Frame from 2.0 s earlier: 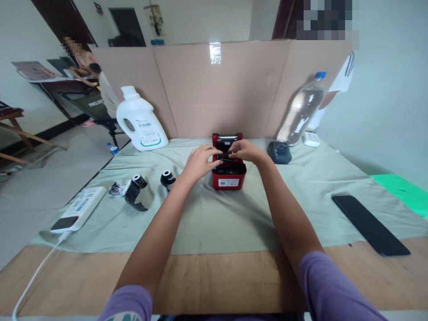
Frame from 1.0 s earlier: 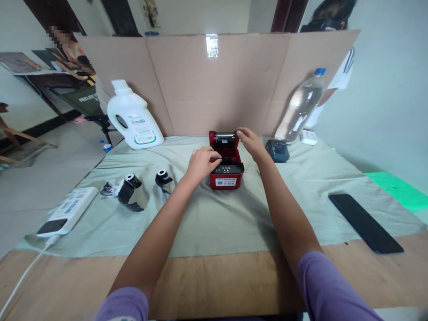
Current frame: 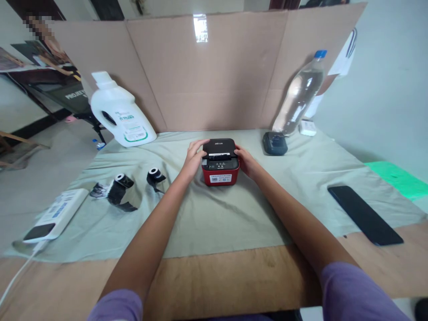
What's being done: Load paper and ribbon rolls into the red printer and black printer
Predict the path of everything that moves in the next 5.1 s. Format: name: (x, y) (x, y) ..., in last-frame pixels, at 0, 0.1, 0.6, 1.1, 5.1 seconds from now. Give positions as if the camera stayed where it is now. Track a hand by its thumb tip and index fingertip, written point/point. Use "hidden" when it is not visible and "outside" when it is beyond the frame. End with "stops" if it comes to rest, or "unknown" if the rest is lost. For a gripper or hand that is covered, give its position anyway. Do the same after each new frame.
red printer with black lid: (220, 163) (220, 163) (220, 161) (223, 161) (137, 146)
left hand: (205, 153)/(211, 141) (203, 155)/(206, 140) (206, 158)/(207, 142) (207, 156)/(207, 142) (109, 131)/(114, 125)
right hand: (228, 152)/(226, 146) (229, 150)/(227, 145) (233, 150)/(229, 143) (233, 149)/(229, 143) (175, 154)/(175, 142)

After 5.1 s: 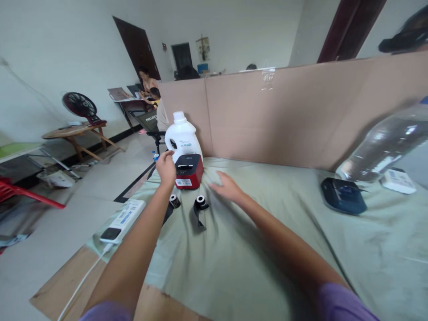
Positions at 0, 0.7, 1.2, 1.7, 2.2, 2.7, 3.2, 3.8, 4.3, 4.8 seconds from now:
small black printer: (343, 195) (349, 196) (300, 213) (285, 238) (270, 240) (267, 241) (266, 240) (265, 242) (267, 243) (265, 235)
left hand: (175, 158)/(179, 154) (308, 254)/(309, 234) (275, 206)/(274, 196) unknown
right hand: (221, 186)/(222, 173) (329, 197)/(370, 188) (274, 218)/(311, 195) (262, 247)/(287, 210) (256, 255)/(275, 214) (256, 260)/(273, 218) (257, 260)/(271, 219) (276, 244)/(272, 217) (287, 247)/(278, 216) (280, 215)/(274, 198)

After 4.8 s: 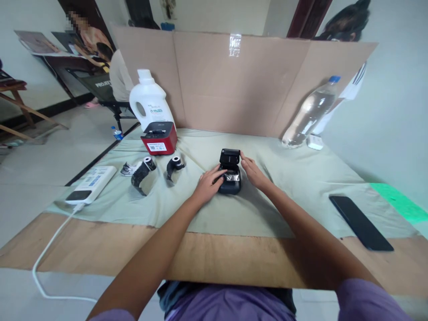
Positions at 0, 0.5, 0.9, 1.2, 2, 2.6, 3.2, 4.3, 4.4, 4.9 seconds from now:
black ribbon roll with white core: (175, 166) (175, 166) (175, 166) (175, 166) (174, 164) (207, 156) (220, 165) (229, 176) (229, 178) hidden
thin black ribbon roll: (231, 177) (231, 177) (230, 173) (224, 151) (193, 159) stops
left hand: (222, 178)/(227, 171) (223, 178)/(227, 173) (223, 178)/(227, 173) (220, 177)/(216, 163) (220, 178)/(220, 173) (210, 170)/(212, 165) (217, 166)/(213, 160) (234, 185)/(232, 175) (234, 186)/(235, 180) (235, 193)/(240, 194)
right hand: (241, 161)/(238, 154) (233, 163)/(230, 161) (233, 175)/(229, 171) (228, 151)/(227, 147) (175, 159)/(177, 155) (209, 160)/(207, 149) (227, 168)/(218, 163) (233, 167)/(232, 164) (233, 163)/(234, 155) (236, 172)/(229, 171)

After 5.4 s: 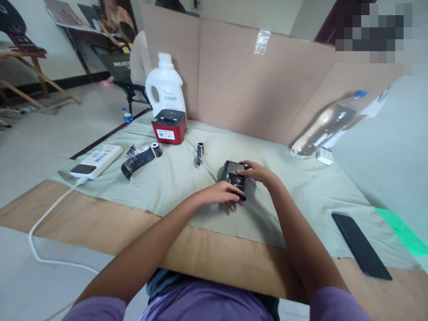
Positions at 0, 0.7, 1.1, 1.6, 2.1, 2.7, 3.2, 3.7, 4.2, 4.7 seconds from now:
red printer with black lid: (169, 127) (169, 127) (169, 127) (169, 127) (169, 127) (169, 127) (170, 127) (214, 110) (247, 160) (245, 161)
small black printer: (233, 178) (234, 180) (287, 159) (294, 163) (292, 160) (295, 163) stops
left hand: (241, 202)/(246, 198) (226, 192)/(234, 169) (279, 169)/(287, 153) (287, 170)/(294, 159) (255, 165)/(258, 155) (155, 109)/(146, 100) (158, 124)/(157, 121) (201, 107)/(200, 100) (235, 166)/(231, 153) (233, 171)/(229, 155)
right hand: (235, 171)/(238, 164) (241, 166)/(244, 162) (296, 150)/(292, 150) (304, 159)/(300, 158) (283, 159)/(304, 157) (272, 152)/(293, 139) unknown

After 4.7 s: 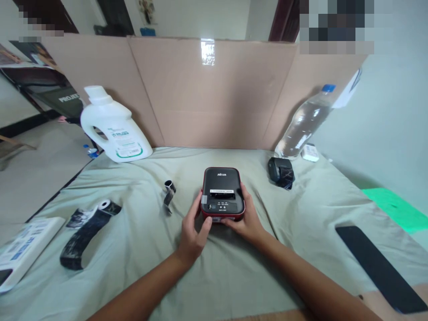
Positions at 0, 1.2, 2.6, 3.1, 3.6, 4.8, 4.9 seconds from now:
red printer with black lid: (223, 193) (223, 193) (222, 192) (223, 193) (222, 197) (212, 197) (212, 196)
black ribbon roll with short tail: hidden hidden hidden hidden (223, 188) (148, 176) (144, 179)
left hand: (209, 216)/(201, 193) (203, 203)/(207, 203) (201, 211)/(208, 206) (204, 215)/(209, 208) (207, 216)/(210, 207) stops
right hand: (221, 220)/(241, 182) (224, 220)/(236, 189) (224, 220)/(237, 187) (224, 220)/(243, 182) (241, 186)/(243, 162) (147, 172)/(152, 171) (142, 177)/(147, 175)

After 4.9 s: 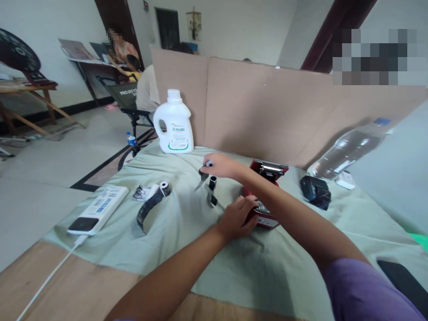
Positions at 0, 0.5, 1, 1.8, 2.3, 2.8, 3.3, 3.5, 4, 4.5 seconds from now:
red printer with black lid: (263, 198) (262, 189) (274, 192) (310, 202) (310, 202) (310, 202) (317, 195) (319, 198) (320, 193) (305, 190)
black ribbon roll with long tail: (156, 198) (156, 198) (158, 192) (268, 180) (274, 192) (264, 206) (270, 212) (273, 215) stops
black ribbon roll with short tail: (205, 171) (189, 186) (193, 185) (200, 184) stops
right hand: (203, 169)/(204, 168) (177, 182)/(182, 175) (170, 186)/(163, 185) (280, 180)/(276, 172) (282, 186)/(276, 178) (268, 194)/(261, 189) (286, 169)/(282, 167) (288, 178)/(282, 174) (283, 197)/(278, 180) (281, 198)/(277, 181)

